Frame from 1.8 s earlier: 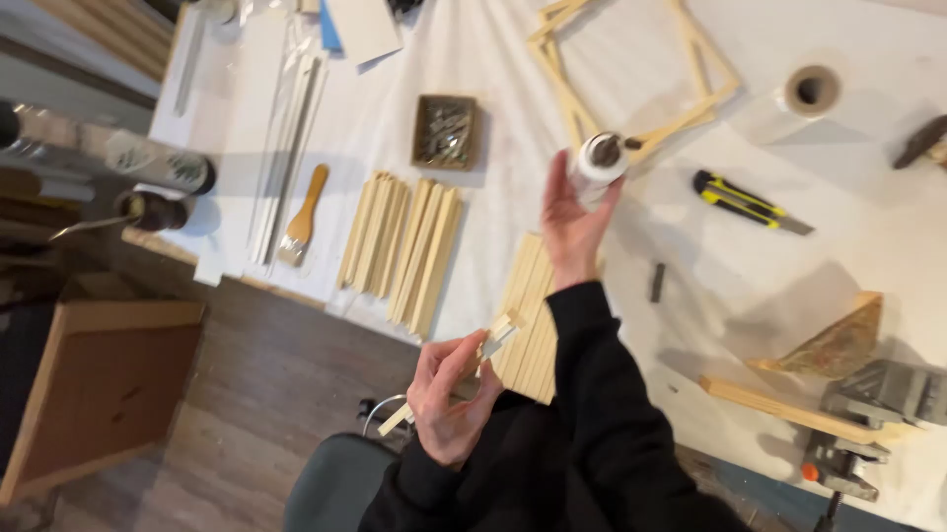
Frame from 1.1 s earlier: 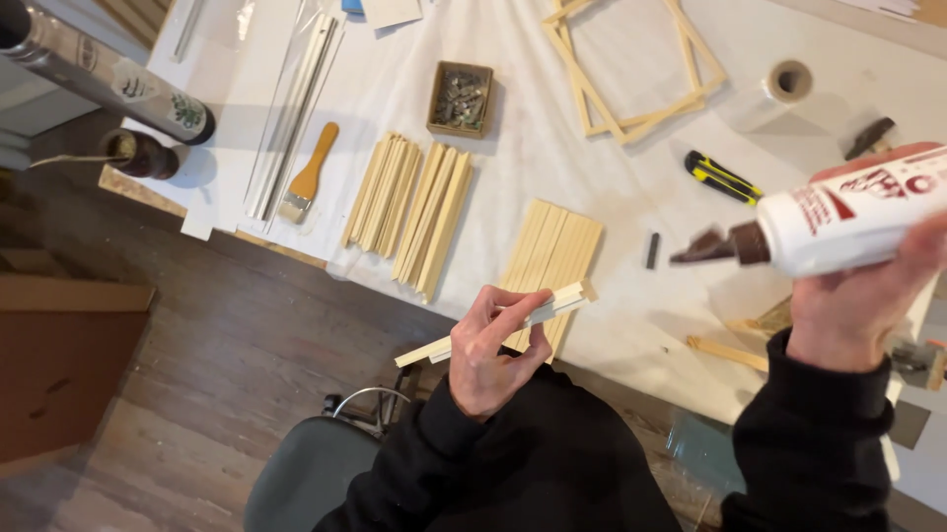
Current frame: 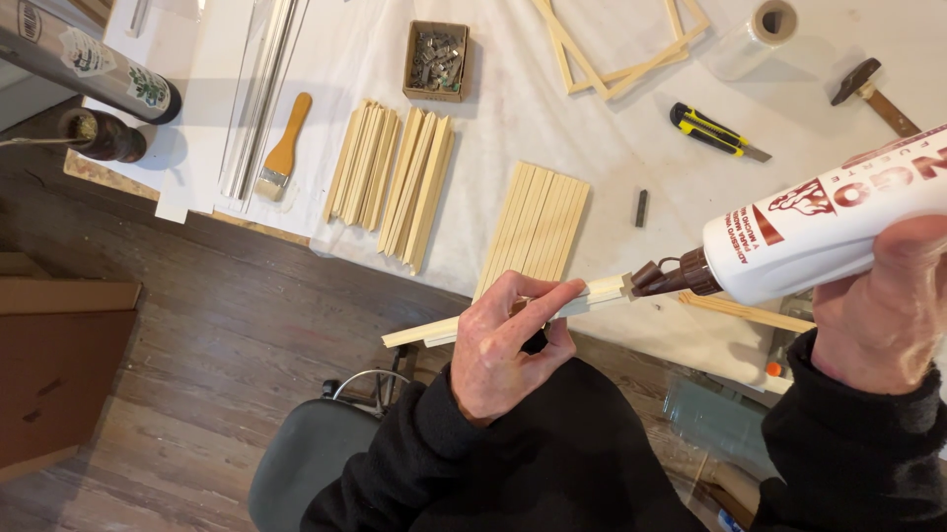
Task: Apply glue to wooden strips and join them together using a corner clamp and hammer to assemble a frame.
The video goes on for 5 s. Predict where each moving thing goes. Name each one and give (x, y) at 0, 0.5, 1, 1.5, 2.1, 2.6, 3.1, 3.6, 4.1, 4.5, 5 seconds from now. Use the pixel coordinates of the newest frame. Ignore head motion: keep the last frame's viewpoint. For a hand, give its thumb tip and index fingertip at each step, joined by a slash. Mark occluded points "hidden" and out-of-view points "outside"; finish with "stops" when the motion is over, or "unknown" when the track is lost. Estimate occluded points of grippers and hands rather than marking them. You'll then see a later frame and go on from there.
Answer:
white glue bottle: (821, 225) (819, 222) (816, 216) (811, 155) (581, 74) (551, 79) stops
long wooden strip: (506, 312) (509, 311) (510, 306) (502, 305) (402, 328) (400, 305) (566, 339) (754, 467) outside outside outside
short wooden strip: (525, 318) (528, 317) (529, 312) (521, 311) (424, 327) (417, 308) (586, 355) (771, 486) outside outside outside
left hand: (558, 322)/(579, 278) (562, 318)/(583, 275) (561, 318)/(585, 274) (554, 317)/(575, 274) (453, 324)/(447, 278) (447, 306)/(441, 263) (604, 369)/(643, 333) (779, 497)/(841, 470) outside outside outside
right hand: (920, 243)/(881, 170) (893, 236)/(897, 164) (888, 222)/(878, 176) (850, 165)/(917, 91) (559, 89)/(554, 74) (496, 144)/(479, 125) (737, 378)/(715, 341) outside/(895, 525) outside outside outside

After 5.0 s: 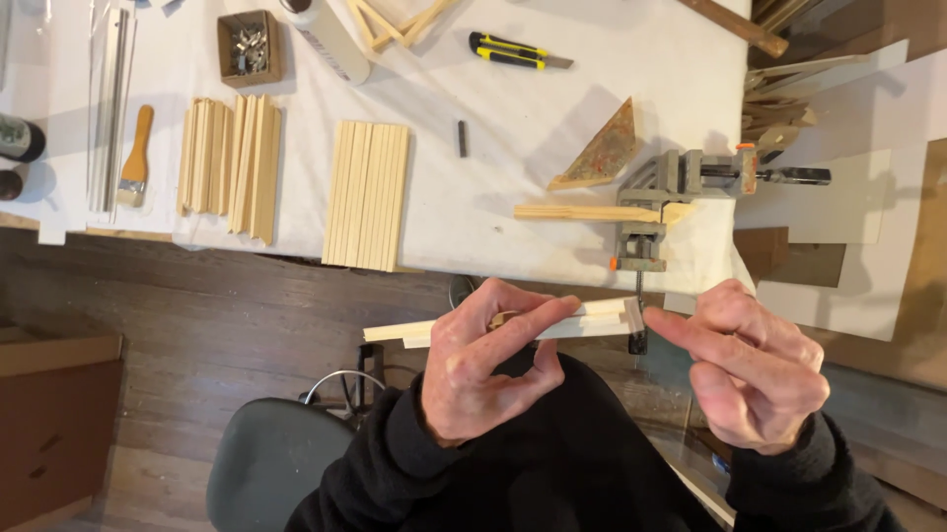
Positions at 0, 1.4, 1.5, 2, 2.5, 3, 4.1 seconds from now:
long wooden strip: (503, 321) (502, 327) (502, 326) (501, 331) (508, 337) (512, 339) (437, 353)
short wooden strip: (522, 334) (522, 341) (521, 340) (521, 344) (526, 350) (530, 352) (457, 360)
left hand: (547, 344)/(573, 295) (551, 349)/(572, 299) (550, 350)/(571, 301) (548, 352)/(568, 303) (549, 361)/(570, 313) (550, 367)/(572, 319) (472, 369)/(483, 330)
right hand: (690, 349)/(673, 308) (675, 386)/(649, 312) (681, 383)/(661, 306) (692, 401)/(657, 321) (686, 394)/(656, 314) (692, 370)/(661, 292) (632, 308)/(625, 295)

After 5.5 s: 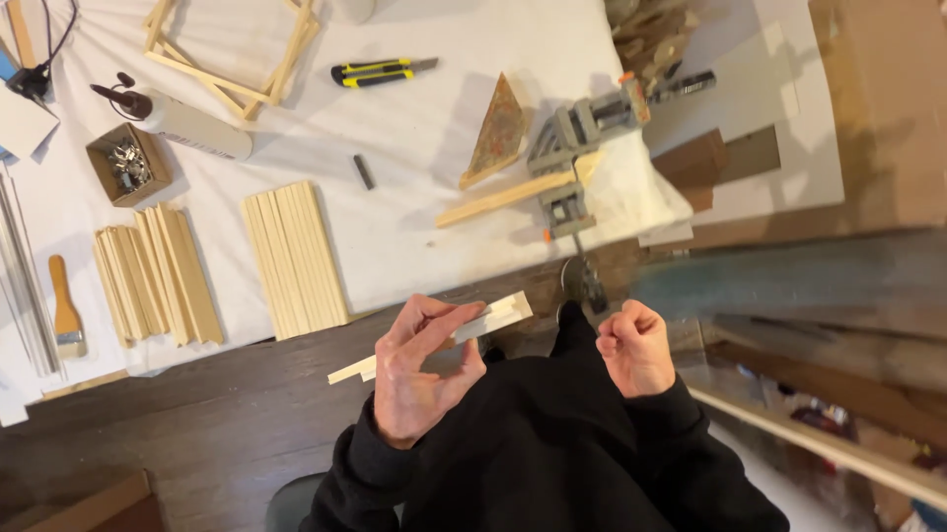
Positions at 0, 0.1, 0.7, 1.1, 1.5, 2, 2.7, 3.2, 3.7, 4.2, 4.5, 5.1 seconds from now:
long wooden strip: (429, 340) (473, 303) (575, 227) (540, 244) (499, 255) (494, 239) (564, 201) (569, 156) (559, 72) (555, 71) (549, 68) (555, 76)
short wooden strip: (448, 341) (481, 316) (555, 267) (543, 270) (518, 268) (515, 257) (579, 242) (587, 209) (510, 194) (507, 200) stops
left hand: (472, 342)/(477, 299) (512, 311)/(519, 267) (610, 238)/(627, 193) (586, 248)/(600, 207) (554, 267)/(569, 224) (556, 268)/(570, 230) (629, 261)/(627, 248) (591, 203)/(612, 176) (513, 175)/(519, 162) (520, 174)/(518, 171) (525, 174)/(518, 172) (480, 132)/(474, 109)
right hand: (619, 318)/(627, 326) (665, 285)/(667, 310) (714, 184)/(717, 194) (721, 179)/(724, 207) (700, 200)/(691, 201) (732, 183)/(723, 190) (591, 207)/(558, 175) (580, 164)/(557, 145) (555, 78)/(562, 54) (549, 75)/(557, 54) (544, 76)/(554, 55) (558, 88)/(556, 65)

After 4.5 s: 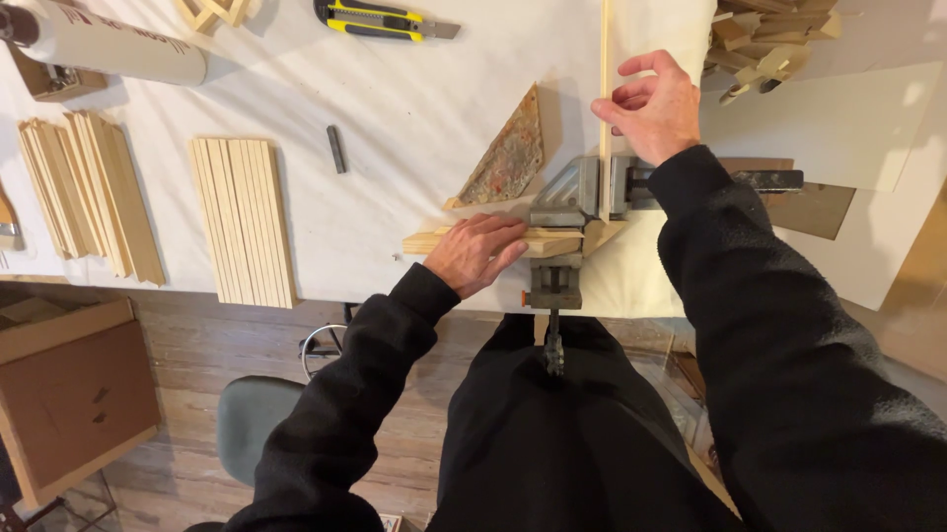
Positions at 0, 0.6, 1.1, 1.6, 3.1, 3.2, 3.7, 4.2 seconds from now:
mottled triangular block: (509, 157) (516, 149) (569, 170) (580, 181) (560, 198) (561, 200) (557, 204) (567, 185)
left hand: (523, 247)/(521, 228) (492, 159)/(493, 122) (549, 176)/(562, 135) (558, 187)/(573, 145) (457, 252)/(482, 226) (458, 252)/(482, 227) (455, 255)/(487, 226) (447, 260)/(462, 236)
right hand: (598, 105)/(623, 74) (611, 126)/(621, 88) (610, 124)/(610, 81) (613, 110)/(615, 72) (573, 241)/(534, 196) (572, 242)/(533, 197) (570, 230)/(532, 201) (599, 222)/(582, 178)

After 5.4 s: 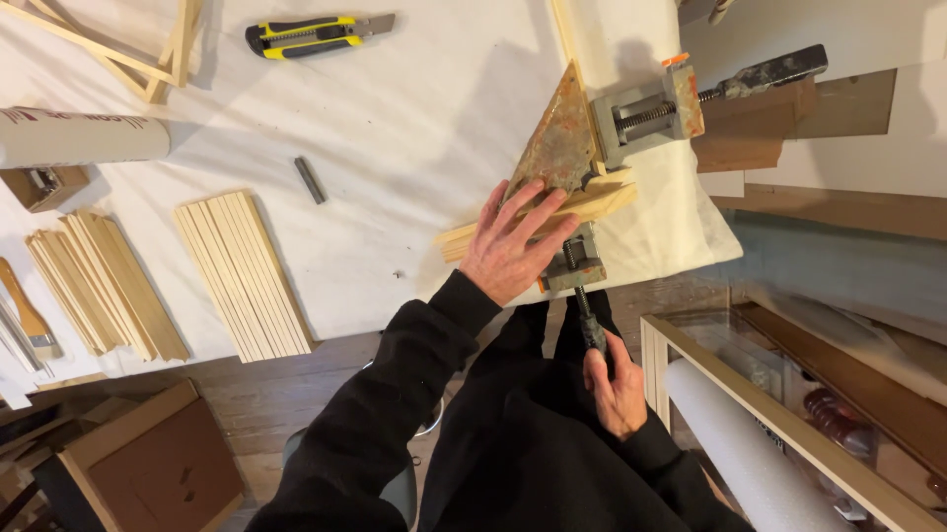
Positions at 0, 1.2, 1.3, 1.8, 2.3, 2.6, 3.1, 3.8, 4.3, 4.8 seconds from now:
black clamp screw handle: (595, 337) (587, 339) (588, 338) (586, 336) (575, 334) stops
black clamp screw handle: (777, 71) (777, 71) (777, 71) (777, 71) (777, 71) (774, 72) (769, 75) (761, 79) (764, 79) (756, 87)
left hand: (550, 243)/(570, 216) (553, 238)/(569, 217) (553, 237)/(571, 216) (554, 239)/(570, 215) (583, 241)/(595, 195) (595, 235)/(596, 177) (595, 221)/(599, 166) stops
right hand: (592, 352)/(592, 330) (583, 350)/(593, 330) (597, 339)/(578, 341) (604, 331)/(565, 336) (661, 162)/(659, 125) (569, 12)/outside (571, 22)/outside (765, 93)/(770, 65) (768, 99)/(771, 64) (764, 114)/(770, 73)

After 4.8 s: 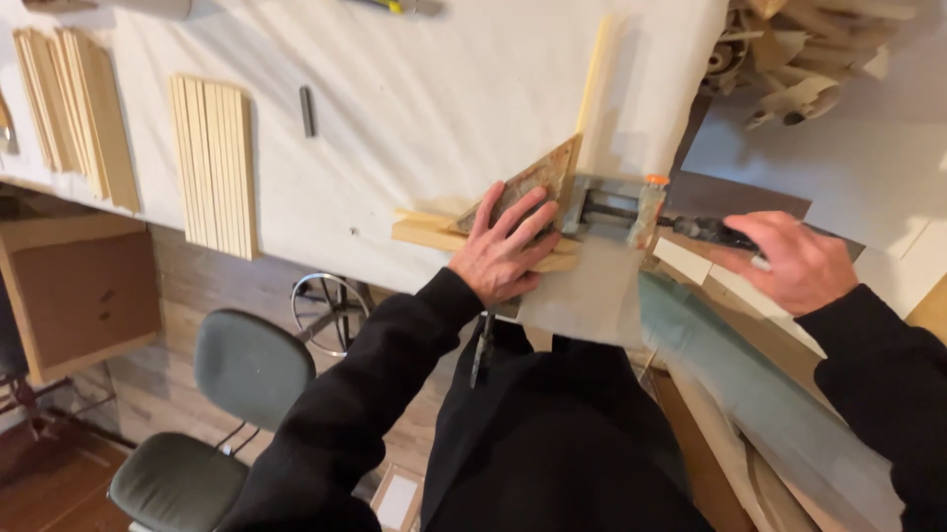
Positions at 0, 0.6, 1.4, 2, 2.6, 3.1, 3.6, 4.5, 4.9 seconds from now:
black clamp screw handle: (479, 356) (479, 356) (479, 356) (479, 356) (491, 365) (492, 368) (495, 373) (504, 386) (504, 386)
black clamp screw handle: (718, 232) (714, 236) (701, 230) (687, 239) (687, 239) (687, 239) (687, 239) hidden hidden
left hand: (533, 281)/(554, 237) (528, 281)/(552, 239) (525, 279)/(546, 240) (530, 277)/(546, 238) (530, 275)/(549, 238) (524, 266)/(544, 226) (513, 261)/(541, 227) (411, 224)/(428, 217) (413, 221)/(430, 213)
right hand: (718, 255)/(740, 222) (728, 237)/(729, 240) (682, 229)/(701, 224) (514, 371)/(490, 363) (497, 371)/(485, 372) (492, 372)/(487, 364) (455, 283)/(535, 271) (476, 274)/(523, 259) (474, 275)/(520, 260)

